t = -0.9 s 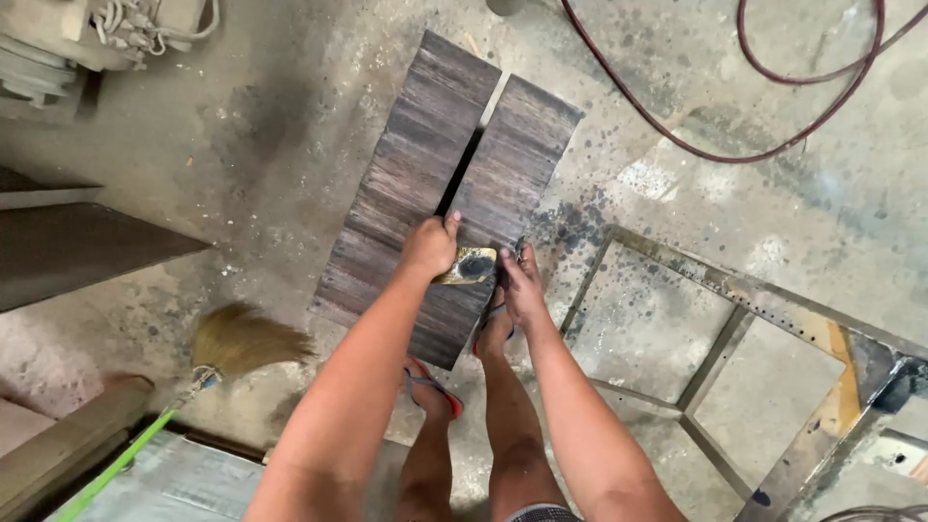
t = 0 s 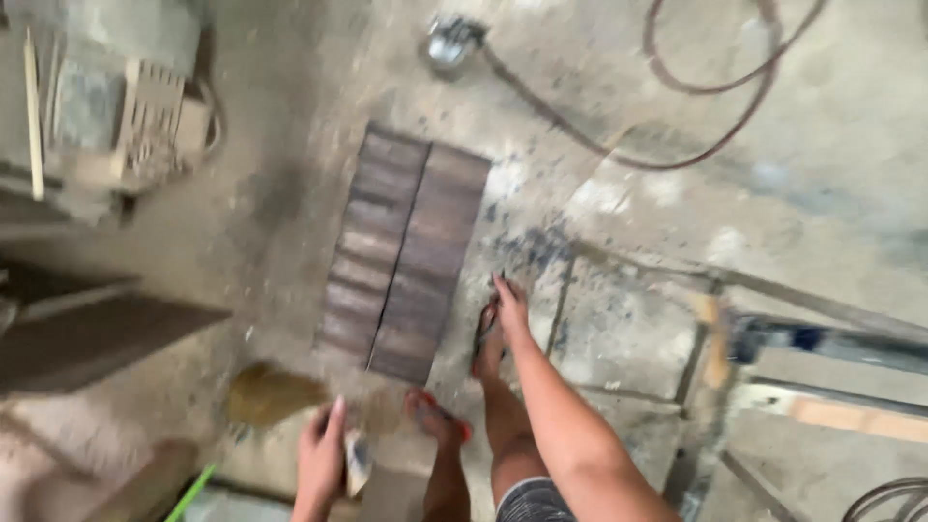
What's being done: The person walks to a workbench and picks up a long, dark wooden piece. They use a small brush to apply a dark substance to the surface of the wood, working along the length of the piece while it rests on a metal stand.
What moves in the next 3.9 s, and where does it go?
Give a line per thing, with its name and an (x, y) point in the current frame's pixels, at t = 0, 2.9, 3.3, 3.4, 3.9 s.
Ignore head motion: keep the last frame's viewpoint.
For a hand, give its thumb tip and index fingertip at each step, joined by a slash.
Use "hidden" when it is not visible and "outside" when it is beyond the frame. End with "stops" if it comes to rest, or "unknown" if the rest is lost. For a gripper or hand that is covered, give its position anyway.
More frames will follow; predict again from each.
small dark applicator tool: (503, 281) outside outside outside hidden
right hand: (496, 275)/(498, 290) outside unknown

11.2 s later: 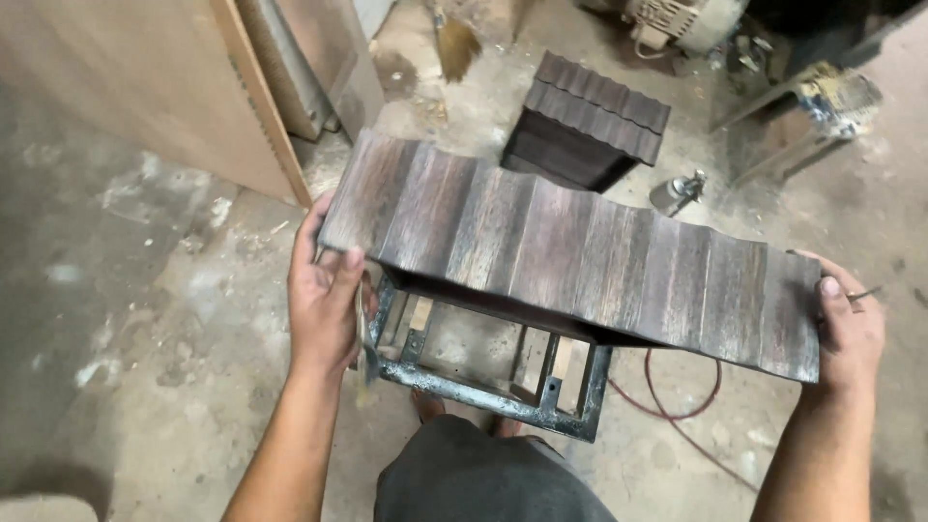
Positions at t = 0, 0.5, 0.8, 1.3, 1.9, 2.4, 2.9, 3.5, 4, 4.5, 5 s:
long dark wooden drawer with fluted front: (573, 261) (573, 248) (573, 248) (573, 248) (573, 248) (573, 248) (573, 248) (561, 245) (545, 234) (541, 233) (531, 227)
yellow sandpaper piece with dark putty: (362, 348) (380, 340) (405, 354) (365, 395) (287, 368) (285, 361) (349, 335) (386, 307) (375, 300) stops
small dark applicator tool: (861, 294) (654, 341) (524, 370) (402, 393) (301, 361) (313, 353) (373, 313) (345, 192) (340, 190) (347, 193) (346, 198)
left hand: (357, 250)/(323, 199) (350, 326)/(359, 324) (392, 356)/(383, 346) (345, 402)/(348, 379) (268, 383)/(279, 354) (268, 373)/(280, 342) (328, 329)/(338, 321) (377, 288)/(369, 287) (366, 280)/(352, 285) (366, 281)/(364, 274) (364, 282)/(369, 251)

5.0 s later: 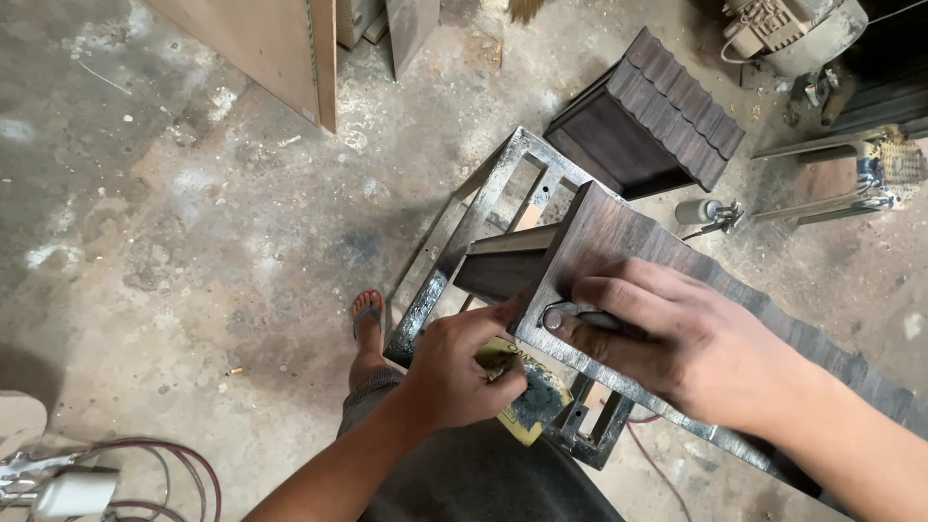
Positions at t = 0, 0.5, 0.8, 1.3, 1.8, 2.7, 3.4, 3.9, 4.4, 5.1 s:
long dark wooden drawer with fluted front: (718, 345) (719, 343) (719, 342) (720, 358) (723, 363) (736, 368) (722, 364) stops
yellow sandpaper piece with dark putty: (525, 391) (524, 392) (526, 392) (524, 393) (527, 394) (524, 399) (500, 402) (424, 392) (414, 432) (432, 439)
small dark applicator tool: (583, 315) (583, 317) (586, 307) (639, 214) (631, 215) (686, 225) (750, 196) (645, 446) (496, 428) (531, 449)
left hand: (510, 361)/(526, 327) (509, 362)/(500, 367) (512, 361)/(504, 364) (512, 361)/(515, 339) (513, 361)/(538, 297) (510, 336)/(532, 288) (485, 321)/(495, 287) (395, 391)/(401, 370) (388, 446)/(395, 397) (407, 443)/(421, 408)
right hand: (584, 349)/(558, 321) (601, 340)/(554, 325) (604, 342)/(552, 315) (644, 243)/(611, 226) (634, 239)/(596, 232) (670, 273)/(633, 245) (736, 239)/(695, 224) (662, 504)/(633, 455) (495, 463)/(467, 425) (543, 495)/(501, 451)

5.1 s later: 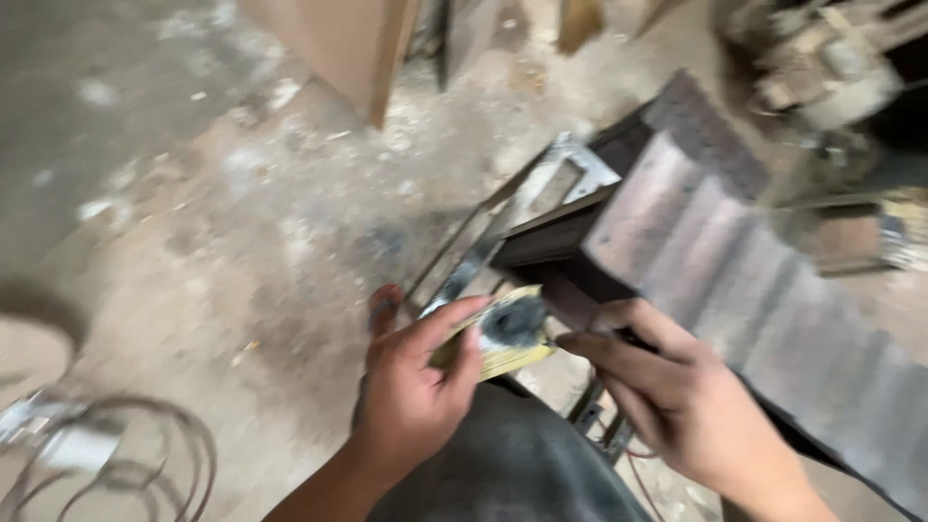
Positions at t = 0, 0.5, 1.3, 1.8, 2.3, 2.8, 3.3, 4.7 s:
long dark wooden drawer with fluted front: (761, 312) (761, 312) (757, 299) (761, 298) (752, 298) (770, 292) (769, 299) (774, 290)
yellow sandpaper piece with dark putty: (500, 332) (556, 347) (571, 324) (568, 326) stops
small dark applicator tool: (594, 336) (695, 256) (678, 253) (693, 242) (734, 207) (761, 157) (737, 203) (790, 188)
left hand: (478, 331)/(492, 306) (579, 285)/(572, 235) (585, 264)/(575, 260) (586, 267)/(595, 228) (585, 267)/(593, 234) (587, 269)/(584, 251) (576, 277)/(564, 265) (568, 274)/(566, 258)
right hand: (604, 372)/(565, 342) (681, 289)/(648, 265) (666, 301)/(638, 274) (678, 284)/(650, 260) (723, 267)/(683, 239) (767, 180)/(733, 164) (748, 219)/(717, 211) (792, 207)/(753, 197)

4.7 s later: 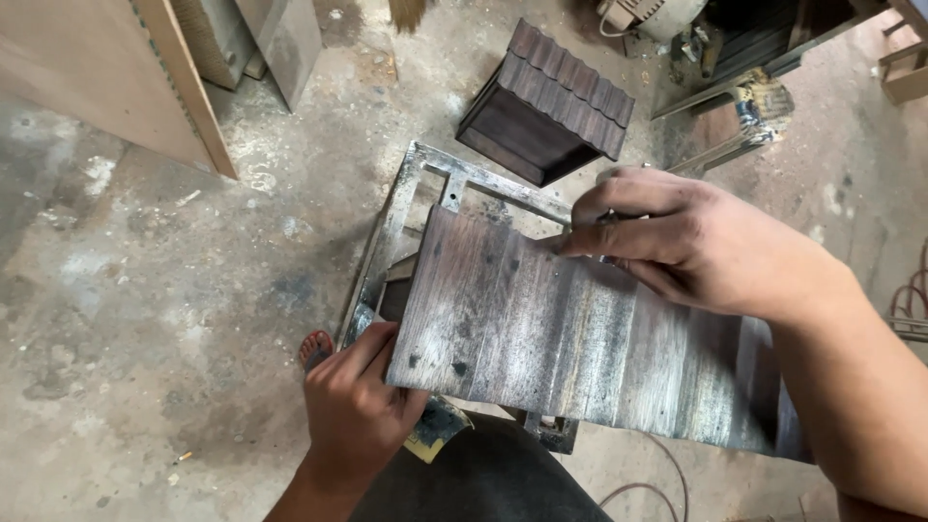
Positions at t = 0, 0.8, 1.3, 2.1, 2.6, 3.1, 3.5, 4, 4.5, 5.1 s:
long dark wooden drawer with fluted front: (609, 341) (619, 342) (617, 325) (617, 326) (618, 325) (620, 324) (605, 324) stops
yellow sandpaper piece with dark putty: (436, 428) (437, 430) (433, 428) (432, 429) (433, 431) (433, 430) (366, 430) (383, 428) (363, 431) (369, 453)
small dark applicator tool: (587, 232) (595, 246) (541, 355) (533, 358) (525, 367) (532, 368) (662, 413) (471, 466) (400, 452) (403, 455)
left hand: (417, 361)/(413, 338) (417, 363)/(413, 343) (427, 354)/(415, 345) (429, 353)/(414, 348) (429, 349)/(412, 350) (425, 355)/(412, 353) (324, 382)/(331, 376) (363, 422)/(373, 406) (343, 433)/(362, 404) (336, 456)/(357, 429)
right hand: (596, 250)/(553, 254) (623, 274)/(559, 275) (556, 374)/(521, 385) (539, 403)/(499, 382) (538, 394)/(490, 380) (542, 395)/(503, 388) (689, 463)/(658, 426) (476, 482)/(460, 458) (393, 475)/(388, 444) (401, 473)/(384, 458)

